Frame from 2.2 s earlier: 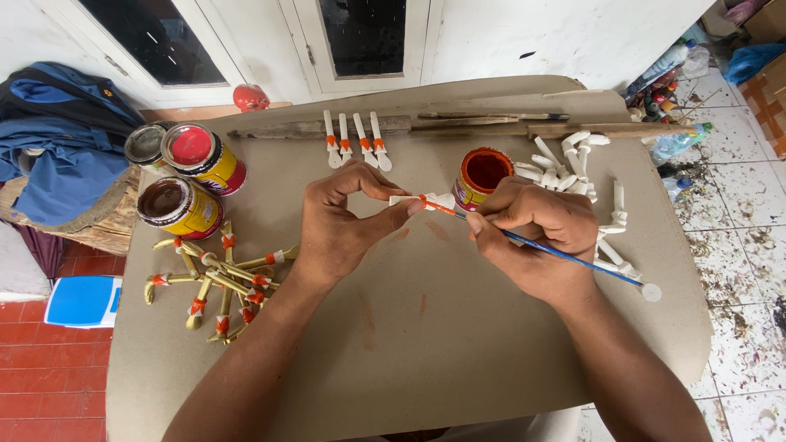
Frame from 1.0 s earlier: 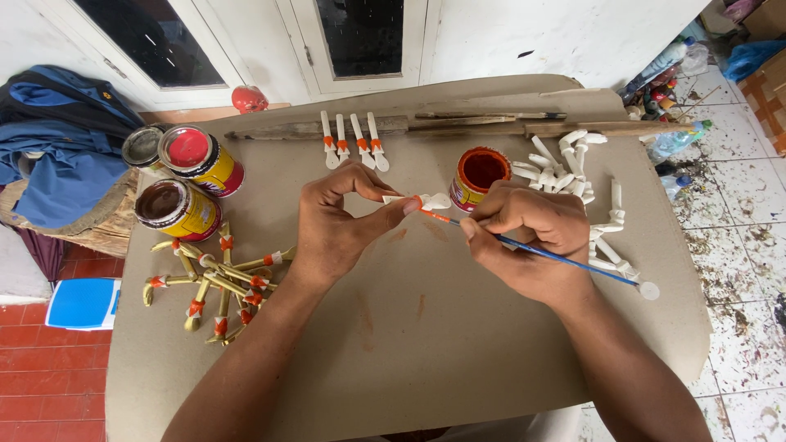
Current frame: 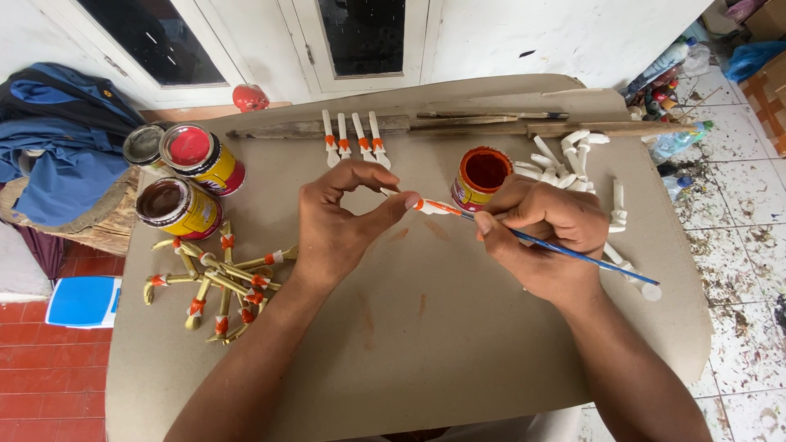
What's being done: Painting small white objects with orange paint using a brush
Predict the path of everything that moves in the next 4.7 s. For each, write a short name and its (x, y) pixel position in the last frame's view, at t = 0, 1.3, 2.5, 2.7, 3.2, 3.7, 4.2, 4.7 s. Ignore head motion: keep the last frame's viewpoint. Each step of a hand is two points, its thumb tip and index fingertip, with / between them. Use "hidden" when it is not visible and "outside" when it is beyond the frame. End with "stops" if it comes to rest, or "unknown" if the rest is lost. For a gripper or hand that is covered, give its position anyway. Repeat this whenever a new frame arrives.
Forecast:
blue-handled paintbrush: (540, 243) (530, 247) (529, 248) (523, 251) (518, 255) (524, 252) (516, 257) (518, 256)
left hand: (416, 197)/(396, 186) (417, 202)/(396, 204) (416, 201)/(393, 208) (416, 201)/(393, 208) (418, 201)/(392, 210) (414, 198)/(389, 211) (415, 199)/(385, 215) (414, 199)/(383, 216)
right hand: (473, 212)/(500, 236) (465, 212)/(488, 236) (462, 215)/(486, 237) (459, 222)/(480, 241) (456, 227)/(477, 244) (461, 219)/(483, 240) (456, 231)/(476, 246) (458, 227)/(479, 245)

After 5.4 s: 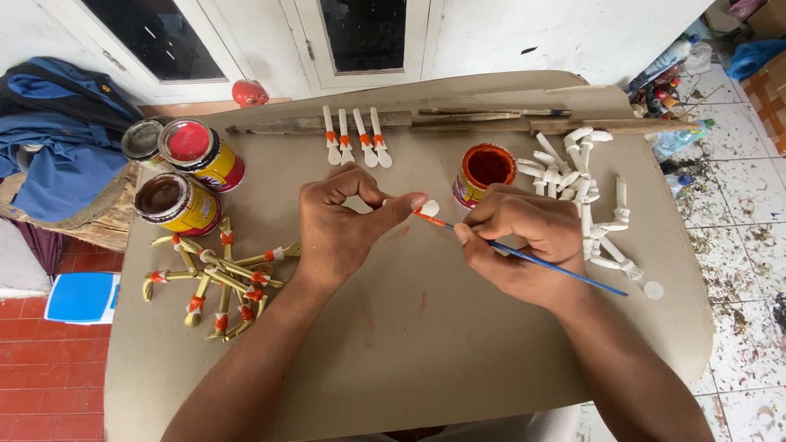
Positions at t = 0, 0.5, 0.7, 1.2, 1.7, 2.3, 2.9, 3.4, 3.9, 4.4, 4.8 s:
blue-handled paintbrush: (521, 254) (529, 249) (521, 254) (532, 247) (529, 250) (557, 234) (538, 242) (540, 245) (545, 241) (549, 235) (549, 235)
small white figurine limb with orange band: (424, 207) (423, 208) (424, 208) (422, 209) (424, 205) (430, 197) (428, 194) (429, 191) stops
left hand: (417, 197)/(383, 215) (418, 196)/(384, 215) (417, 195)/(385, 215) (417, 195)/(385, 215) (417, 195)/(388, 213) (421, 196)/(406, 190) (417, 193)/(416, 183) (416, 190)/(416, 183) (415, 193)/(417, 186) (414, 192)/(419, 189) (415, 194)/(418, 194)
right hand: (459, 226)/(480, 245) (462, 218)/(484, 236) (457, 225)/(480, 245) (467, 212)/(491, 237) (464, 220)/(489, 242) (488, 191)/(514, 216) (474, 200)/(497, 224) (470, 206)/(497, 229) (477, 201)/(503, 222) (487, 192)/(509, 217) (484, 193)/(504, 217)

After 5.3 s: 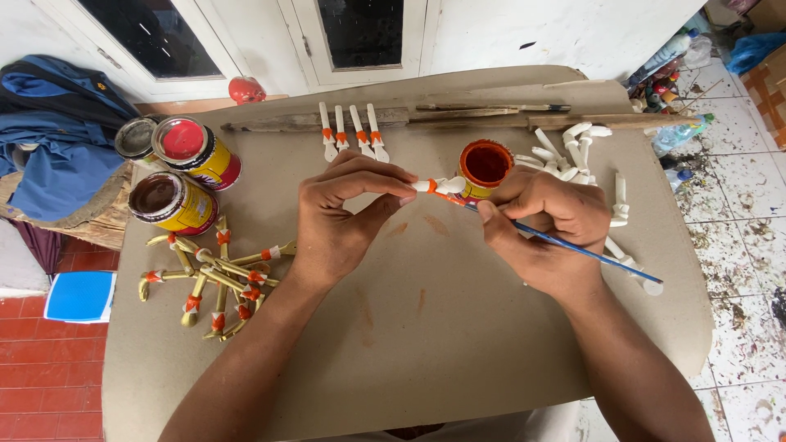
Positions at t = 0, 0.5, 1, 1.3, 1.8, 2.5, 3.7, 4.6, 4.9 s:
blue-handled paintbrush: (548, 238) (550, 235) (546, 240) (547, 240) (549, 237) (572, 238) (560, 252) stops
small white figurine limb with orange band: (431, 185) (432, 187) (432, 184) (431, 185) (431, 186) (436, 214) (430, 217) stops
right hand: (476, 198)/(504, 222) (485, 191)/(508, 216) (477, 200)/(500, 224) (476, 196)/(502, 223) (479, 197)/(505, 222) (473, 218)/(493, 222) (454, 230)/(492, 238) stops

